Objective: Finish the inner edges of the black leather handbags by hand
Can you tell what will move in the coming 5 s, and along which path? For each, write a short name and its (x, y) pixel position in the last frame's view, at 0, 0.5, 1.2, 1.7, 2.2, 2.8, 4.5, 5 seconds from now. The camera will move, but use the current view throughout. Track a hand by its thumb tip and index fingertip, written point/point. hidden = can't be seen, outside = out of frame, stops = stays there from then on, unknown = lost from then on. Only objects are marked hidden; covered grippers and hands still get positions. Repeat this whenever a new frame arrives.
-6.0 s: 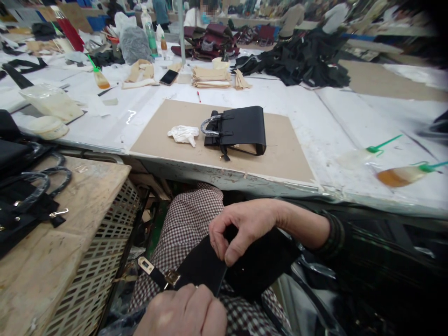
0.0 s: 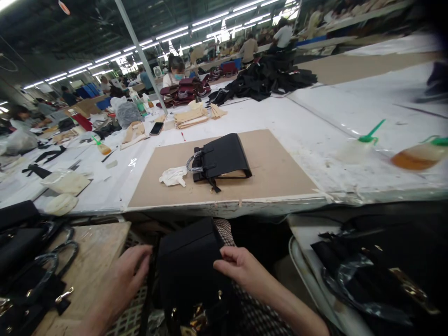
black leather handbag with gold clasp: (195, 278) (188, 280) (177, 282) (178, 287) (177, 289) (177, 292) (178, 259) (200, 290)
left hand: (154, 264)/(158, 259) (199, 256)/(205, 251) (198, 255)/(198, 254) (196, 255)/(201, 257) (199, 252)/(205, 251) (201, 260)/(204, 254) (142, 265)/(150, 246) outside/(140, 290)
right hand: (215, 264)/(228, 272) (204, 271)/(204, 274) (194, 264)/(194, 277) (196, 269)/(195, 281) (196, 271)/(194, 282) (199, 273)/(197, 283) (211, 239)/(195, 241) unknown

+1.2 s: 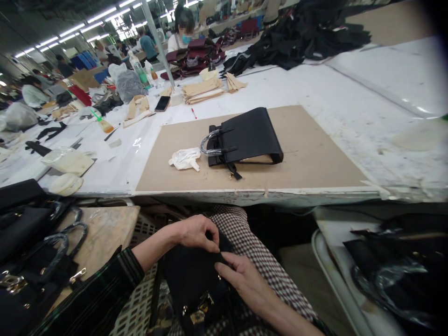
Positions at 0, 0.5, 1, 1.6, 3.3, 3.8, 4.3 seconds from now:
black leather handbag with gold clasp: (196, 280) (198, 286) (197, 288) (197, 291) (198, 258) (237, 311) outside
left hand: (218, 251)/(218, 249) (215, 250)/(220, 252) (219, 248)/(225, 246) (222, 258)/(225, 250) (157, 263)/(163, 237) outside/(158, 303) outside
right hand: (216, 263)/(215, 275) (219, 269)/(217, 281) (219, 272)/(216, 283) (221, 272)/(219, 283) (243, 241)/(218, 238) unknown

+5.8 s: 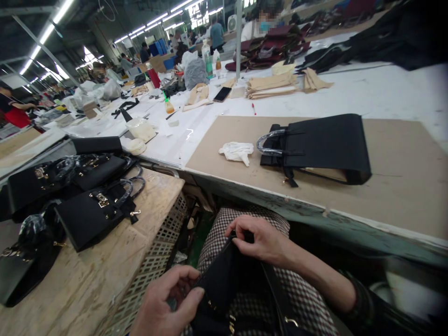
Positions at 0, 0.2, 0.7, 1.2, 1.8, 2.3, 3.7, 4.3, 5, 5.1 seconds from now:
black leather handbag with gold clasp: (231, 289) (229, 290) (231, 282) (228, 294) (231, 286) (242, 300) (287, 306) (286, 305) (277, 299) (280, 294)
left hand: (199, 288)/(199, 281) (197, 281)/(203, 277) (217, 257)/(212, 265) (200, 273)/(182, 293) (230, 246)/(224, 246) (233, 257)/(237, 256) (272, 259)/(270, 260) (274, 259)/(270, 261) (263, 257)/(261, 245) (253, 256)/(251, 235)
right hand: (238, 240)/(245, 244) (236, 239)/(242, 243) (232, 237)/(237, 242) (232, 240)/(237, 245) (240, 243)/(241, 225) outside/(300, 275) (338, 300)/(323, 309) (333, 292)/(322, 307) (276, 259)/(289, 278) (282, 259)/(287, 277)

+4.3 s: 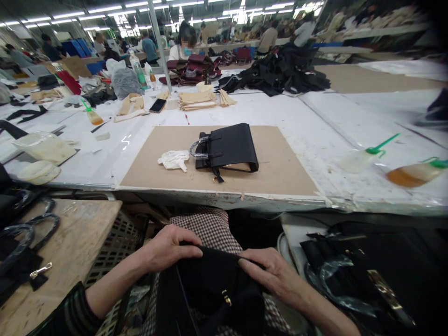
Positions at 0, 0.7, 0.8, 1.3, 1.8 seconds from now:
black leather handbag with gold clasp: (214, 291) (206, 291) (208, 285) (204, 285) (205, 278)
left hand: (202, 253)/(202, 256) (194, 256)/(195, 244) (185, 259)/(186, 238) (186, 271)/(186, 263) (191, 251)/(189, 258)
right hand: (240, 260)/(239, 276) (203, 253)/(215, 265) (207, 251)/(213, 264) (222, 252)/(212, 251) (205, 244)/(203, 252)

